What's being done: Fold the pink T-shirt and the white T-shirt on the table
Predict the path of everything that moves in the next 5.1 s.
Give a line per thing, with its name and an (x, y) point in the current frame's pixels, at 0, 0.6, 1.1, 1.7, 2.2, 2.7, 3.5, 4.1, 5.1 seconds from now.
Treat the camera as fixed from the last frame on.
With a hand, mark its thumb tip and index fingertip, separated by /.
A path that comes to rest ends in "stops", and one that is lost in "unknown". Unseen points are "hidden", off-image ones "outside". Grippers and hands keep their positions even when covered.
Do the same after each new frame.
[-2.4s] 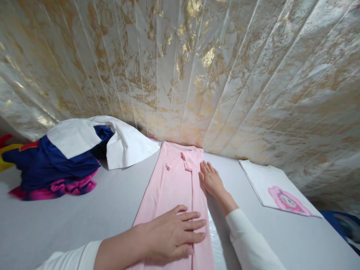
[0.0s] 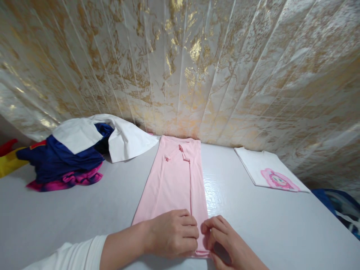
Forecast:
left hand: (198, 250)/(189, 248) (195, 269)/(201, 257) (192, 240)/(206, 225) (199, 227)/(208, 222) unknown
right hand: (220, 258)/(212, 256) (212, 222)/(202, 221) (199, 189)/(192, 176) (204, 158)/(200, 151) (198, 148)/(193, 149) (200, 147)/(198, 148) (202, 151)/(200, 147) (194, 156)/(196, 148) (193, 160)/(191, 151)

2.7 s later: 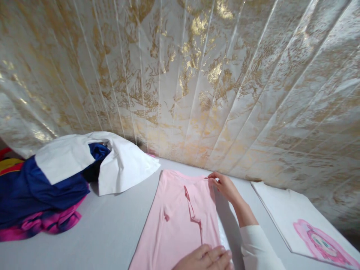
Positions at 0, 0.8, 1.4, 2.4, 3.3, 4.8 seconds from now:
left hand: outside/(227, 257) (191, 192)/(191, 184) (191, 186)/(191, 187) (202, 216)/(201, 219) (180, 188)/(185, 189) (203, 215)/(196, 191)
right hand: (211, 180)/(207, 180) (214, 187)/(211, 180) (204, 193)/(205, 180) (201, 196)/(199, 183) (192, 197)/(192, 182) (211, 177)/(206, 177)

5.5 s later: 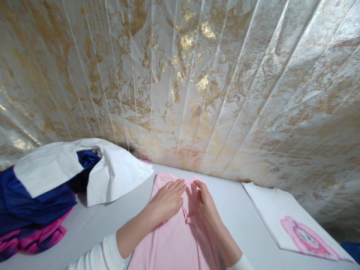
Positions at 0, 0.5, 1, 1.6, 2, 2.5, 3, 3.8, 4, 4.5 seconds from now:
pink T-shirt: (177, 234) (176, 235) (177, 232) (177, 229) (178, 225) (176, 221) (175, 223) (174, 226) (175, 228) (177, 225)
left hand: (182, 198)/(187, 187) (169, 202)/(172, 188) (172, 197)/(169, 181) (173, 190)/(171, 176) (159, 173)/(164, 168) (157, 169)/(163, 171) (159, 170)/(160, 171) (168, 195)/(174, 185) (176, 208)/(178, 190) (187, 200)/(188, 187)
right hand: (199, 192)/(193, 182) (186, 200)/(188, 187) (183, 202)/(185, 188) (191, 190)/(196, 180) (189, 189)/(192, 178) (176, 183)/(173, 183) (177, 184)/(171, 180) (199, 187)/(194, 180) (196, 201)/(192, 190) (189, 192)/(189, 181)

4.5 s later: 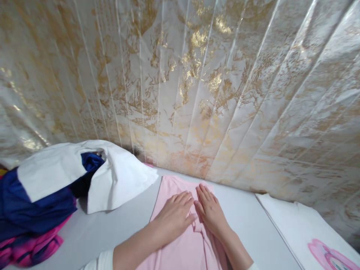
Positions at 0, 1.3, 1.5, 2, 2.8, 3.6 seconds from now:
left hand: (194, 212)/(195, 197) (178, 190)/(187, 192) (180, 192)/(186, 195) (185, 193)/(187, 194) (215, 228)/(214, 208) (215, 249)/(212, 211)
right hand: (196, 201)/(196, 189) (194, 203)/(186, 203) (195, 204)/(185, 206) (194, 208)/(185, 209) (218, 191)/(212, 185) (212, 186)/(207, 186)

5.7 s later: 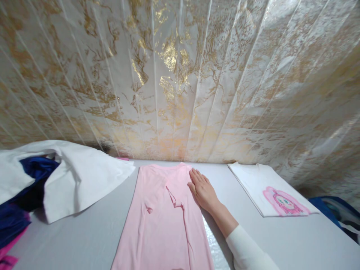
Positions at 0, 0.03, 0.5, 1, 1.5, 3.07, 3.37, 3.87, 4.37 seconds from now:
pink T-shirt: (164, 224) (164, 224) (164, 225) (163, 237) (164, 254) (163, 257) (163, 261) (163, 266) (164, 262)
right hand: (190, 183)/(189, 172) (190, 183)/(189, 172) (178, 205)/(180, 186) (182, 200)/(180, 183) (186, 222)/(187, 198) (186, 219)/(188, 196) stops

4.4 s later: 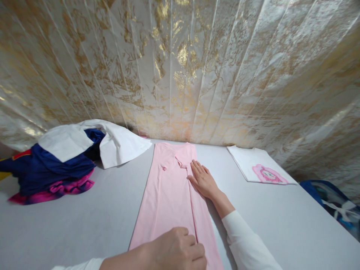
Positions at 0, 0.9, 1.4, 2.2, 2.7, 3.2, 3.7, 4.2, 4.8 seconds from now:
pink T-shirt: (174, 194) (175, 195) (175, 193) (174, 182) stops
left hand: (199, 261)/(194, 263) (148, 230)/(156, 207) (153, 241)/(160, 209) (176, 159)/(180, 158) (177, 159)/(180, 160) (182, 162)/(182, 160) (173, 154)/(178, 154) (180, 158)/(181, 160) (176, 153)/(181, 156)
right hand: (188, 176)/(190, 164) (189, 176)/(192, 165) (182, 183)/(187, 169) (189, 167)/(186, 158) (184, 166)/(183, 157) (185, 167)/(184, 157) (186, 167)/(183, 159) (186, 167)/(183, 158) (193, 164)/(185, 163)

